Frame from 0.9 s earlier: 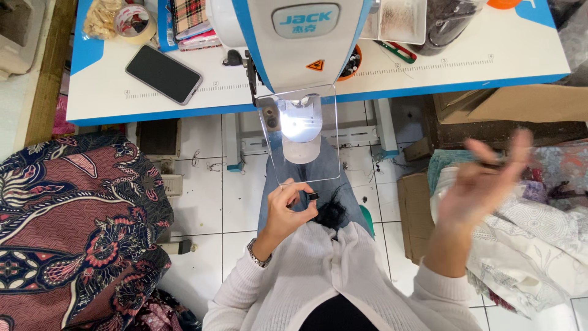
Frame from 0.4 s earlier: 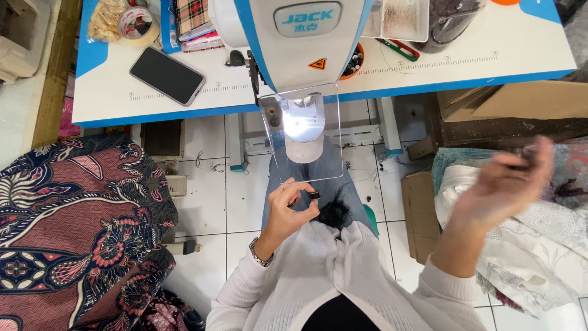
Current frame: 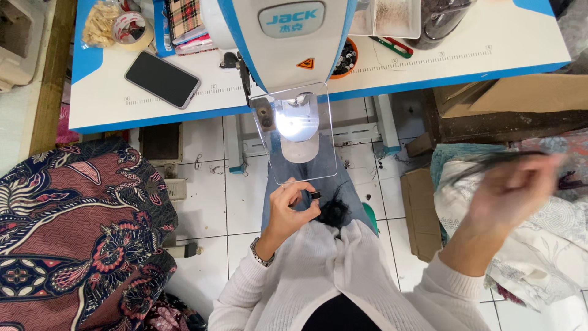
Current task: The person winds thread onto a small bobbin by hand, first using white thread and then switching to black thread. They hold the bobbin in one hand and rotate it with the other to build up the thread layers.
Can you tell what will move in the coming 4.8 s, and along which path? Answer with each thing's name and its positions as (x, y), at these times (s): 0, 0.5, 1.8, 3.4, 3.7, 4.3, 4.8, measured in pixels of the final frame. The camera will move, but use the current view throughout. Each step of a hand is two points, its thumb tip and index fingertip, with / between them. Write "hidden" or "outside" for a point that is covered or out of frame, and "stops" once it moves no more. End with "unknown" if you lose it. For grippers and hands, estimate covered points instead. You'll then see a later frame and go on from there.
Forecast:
loose strands of black thread: (501, 160) (491, 160) (347, 186) hidden hidden (548, 161) (553, 156)
right hand: (519, 167)/(504, 176) (516, 173)/(501, 180) (363, 195)/(354, 194) (350, 202)/(348, 211) unknown

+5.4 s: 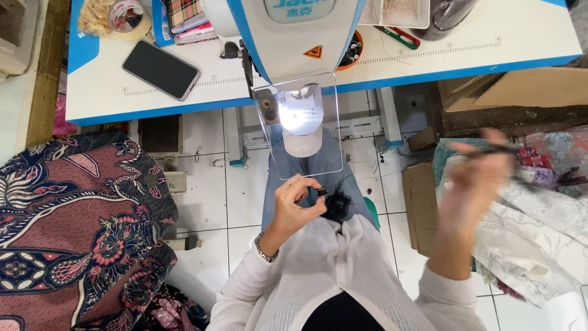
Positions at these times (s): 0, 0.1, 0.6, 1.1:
loose strands of black thread: (496, 152) (366, 167) (366, 155) (413, 147)
right hand: (488, 174)/(478, 155) (371, 188)/(364, 175) (391, 180)/(381, 165) (422, 173)/(412, 162)

